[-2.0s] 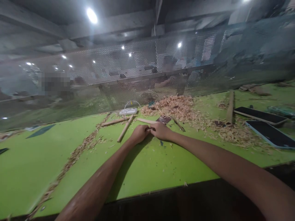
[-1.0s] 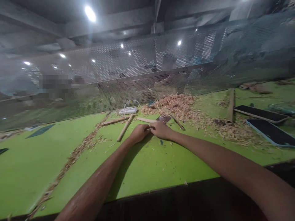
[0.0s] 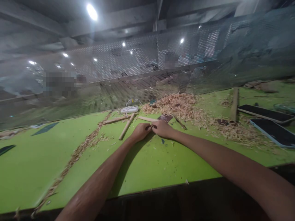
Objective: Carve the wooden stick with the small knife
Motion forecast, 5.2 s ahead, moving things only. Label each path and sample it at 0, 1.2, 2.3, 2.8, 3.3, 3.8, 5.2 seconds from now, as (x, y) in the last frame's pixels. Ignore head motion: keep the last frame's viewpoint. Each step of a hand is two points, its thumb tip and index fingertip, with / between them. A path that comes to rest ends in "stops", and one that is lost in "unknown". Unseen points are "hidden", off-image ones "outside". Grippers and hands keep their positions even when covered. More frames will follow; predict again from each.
left hand: (149, 129)/(149, 132) (151, 127)/(150, 129) stops

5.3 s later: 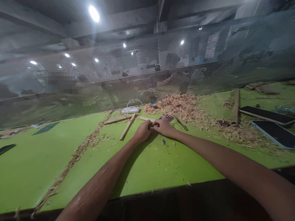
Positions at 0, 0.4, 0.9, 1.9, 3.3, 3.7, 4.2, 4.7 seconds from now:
left hand: (151, 129)/(152, 127) (149, 125)/(149, 126) (151, 122)/(150, 124) (151, 125)/(150, 127) (151, 122)/(149, 124) (151, 121)/(149, 122) (149, 120)/(148, 122) (146, 120)/(145, 122)
right hand: (156, 126)/(155, 128) (157, 124)/(157, 125) (157, 123)/(156, 124) (156, 122)/(154, 122) (154, 123)/(154, 124) (154, 121)/(156, 124) stops

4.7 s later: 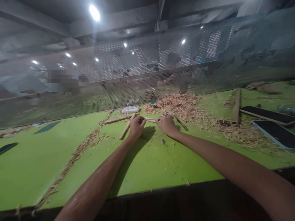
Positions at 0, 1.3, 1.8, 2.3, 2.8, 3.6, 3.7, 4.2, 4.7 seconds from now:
left hand: (146, 119)/(145, 121) (148, 122)/(149, 123) (149, 123)/(150, 124) (149, 123)/(150, 124) (150, 126)/(152, 127) (152, 125)/(153, 126) (152, 125)/(154, 127) (150, 125)/(153, 125) (151, 122)/(151, 123)

